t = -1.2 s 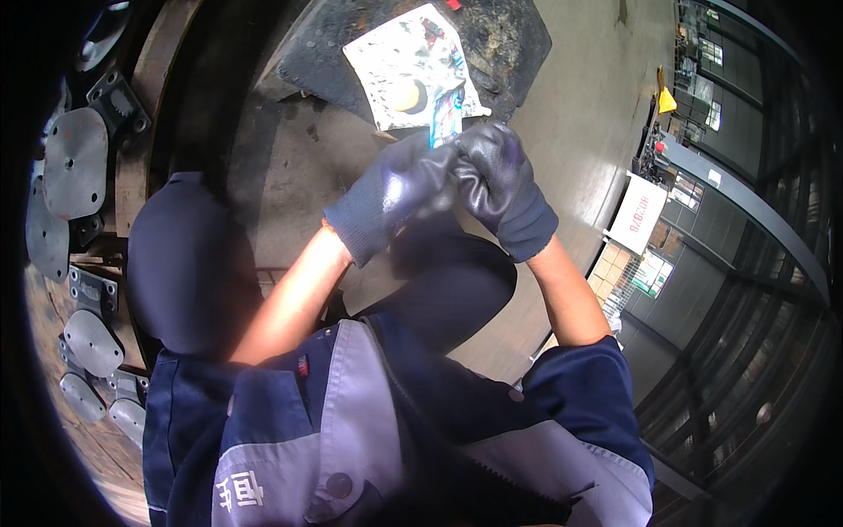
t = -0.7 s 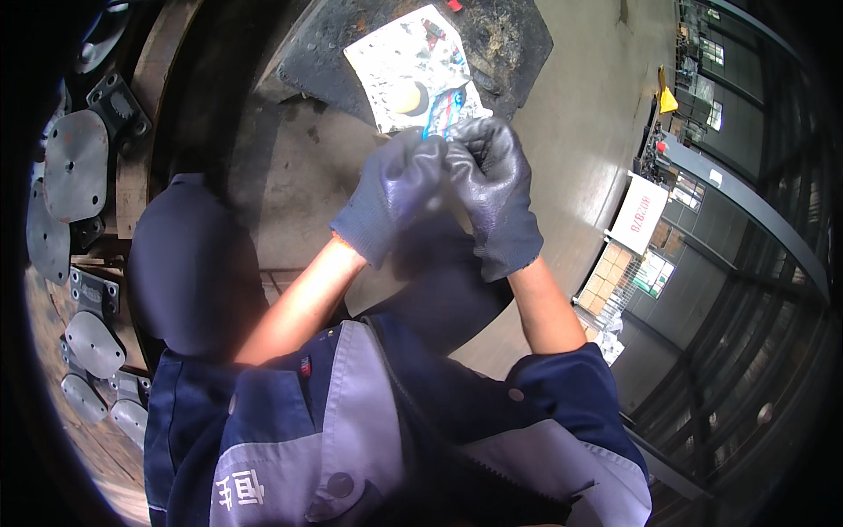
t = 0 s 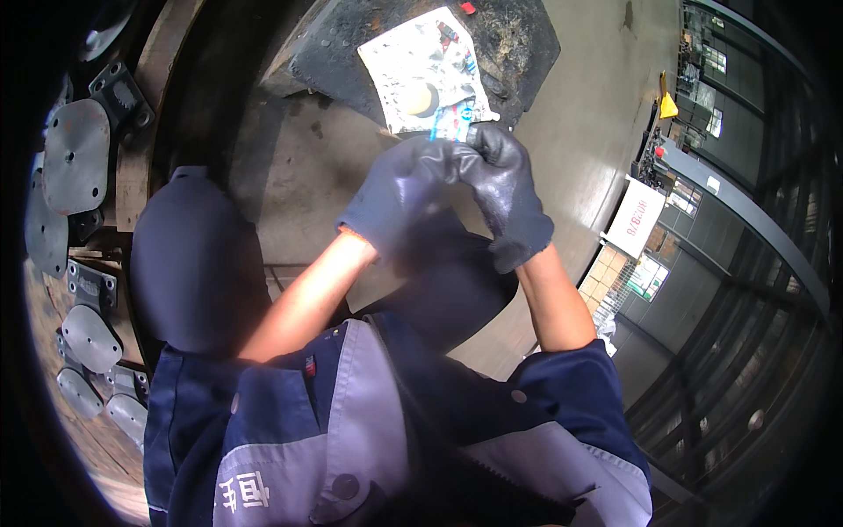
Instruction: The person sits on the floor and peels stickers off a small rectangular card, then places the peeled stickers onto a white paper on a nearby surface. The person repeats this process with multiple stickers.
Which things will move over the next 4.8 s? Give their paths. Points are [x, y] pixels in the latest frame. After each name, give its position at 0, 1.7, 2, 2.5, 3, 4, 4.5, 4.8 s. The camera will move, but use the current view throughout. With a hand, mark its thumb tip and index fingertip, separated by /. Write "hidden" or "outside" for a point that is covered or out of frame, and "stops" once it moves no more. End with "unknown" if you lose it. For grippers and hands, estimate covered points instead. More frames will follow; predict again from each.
blue and white glue tube: [453, 124] [451, 143] [451, 139] [449, 148] [453, 145] [456, 138] [453, 143] [456, 145]
left hand: [440, 149]/[452, 162] [449, 159]/[458, 162] [457, 157]/[457, 176] [456, 166]/[455, 184] [463, 160]/[459, 175] [455, 150]/[461, 151] [444, 136]/[446, 156] [452, 145]/[458, 167]
right hand: [457, 149]/[458, 156] [463, 159]/[448, 172] [475, 165]/[475, 171] [464, 171]/[468, 183] [467, 166]/[447, 170] [469, 154]/[454, 170] [480, 154]/[482, 138] [473, 170]/[476, 159]

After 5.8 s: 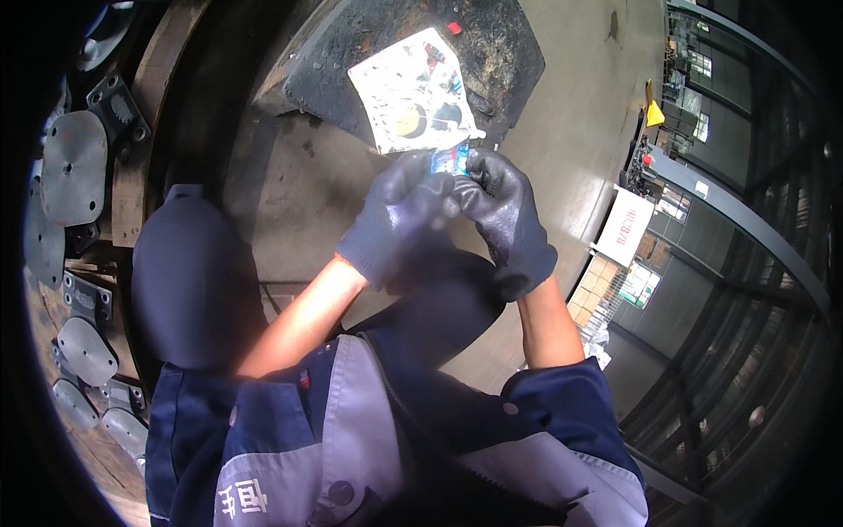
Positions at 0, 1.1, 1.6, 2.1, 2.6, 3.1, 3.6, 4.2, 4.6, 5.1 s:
left hand: [444, 176]/[454, 176] [457, 188]/[459, 179] [460, 185]/[459, 203] [451, 178]/[453, 199] [444, 170]/[450, 192] [442, 175]/[446, 196] [447, 179]/[444, 181] [440, 174]/[441, 184] [438, 168]/[437, 171] [434, 168]/[431, 178]
right hand: [460, 185]/[449, 160] [472, 181]/[462, 180] [470, 171]/[459, 189] [465, 162]/[462, 192] [476, 178]/[459, 182] [464, 172]/[461, 179] [469, 168]/[456, 177] [466, 172]/[464, 178] [460, 170]/[454, 180] [458, 173]/[460, 178]

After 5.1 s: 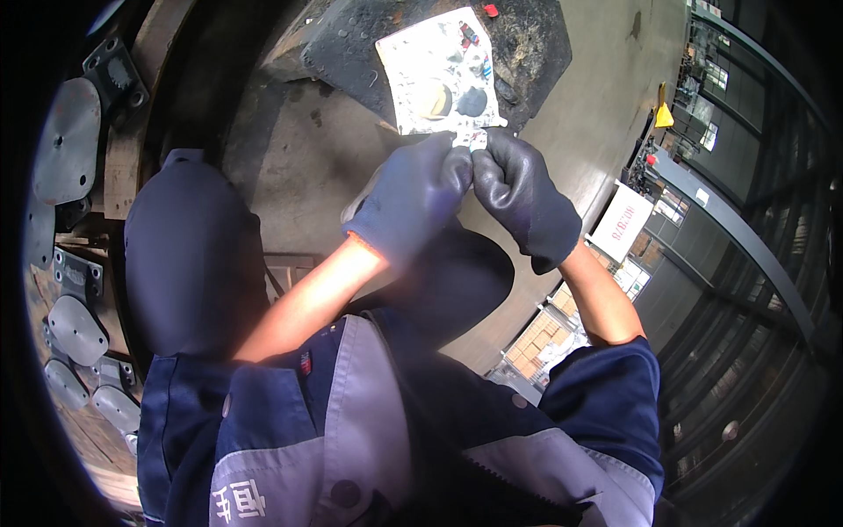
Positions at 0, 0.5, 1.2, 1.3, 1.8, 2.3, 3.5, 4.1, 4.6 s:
left hand: [457, 156]/[450, 165] [457, 151]/[457, 171] [457, 145]/[446, 144] [458, 146]/[447, 147] [461, 146]/[454, 143] [469, 150]/[457, 138] [458, 135]/[447, 138] [457, 149]/[445, 158] [460, 161]/[448, 166]
right hand: [480, 163]/[481, 169] [479, 153]/[486, 156] [472, 146]/[466, 161] [475, 140]/[467, 161] [481, 133]/[474, 158] [492, 134]/[489, 142] [476, 126]/[482, 148] [475, 124]/[470, 140] [477, 155]/[465, 156]

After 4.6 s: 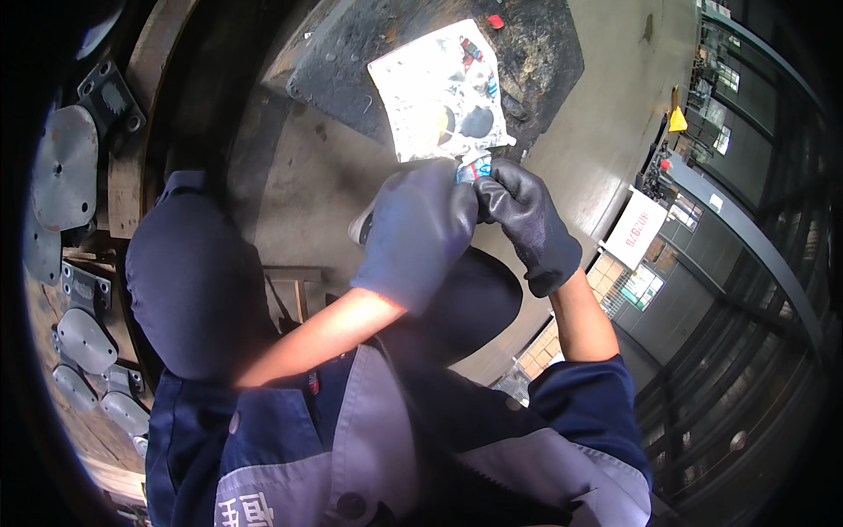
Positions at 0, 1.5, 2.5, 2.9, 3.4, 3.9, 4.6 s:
blue and white glue tube: [474, 169] [472, 146] [472, 173] [477, 173] [482, 176] [480, 166] [477, 164]
left hand: [463, 189]/[451, 193] [442, 192]/[444, 175] [465, 191]/[467, 200] [468, 194]/[468, 186] [468, 199]/[474, 186] [466, 193]/[458, 184] [474, 182]/[458, 177]
right hand: [482, 180]/[471, 179] [506, 157]/[502, 146] [489, 196]/[480, 204] [498, 188]/[501, 201] [494, 190]/[476, 200] [495, 177]/[496, 169] [499, 169]/[495, 165]

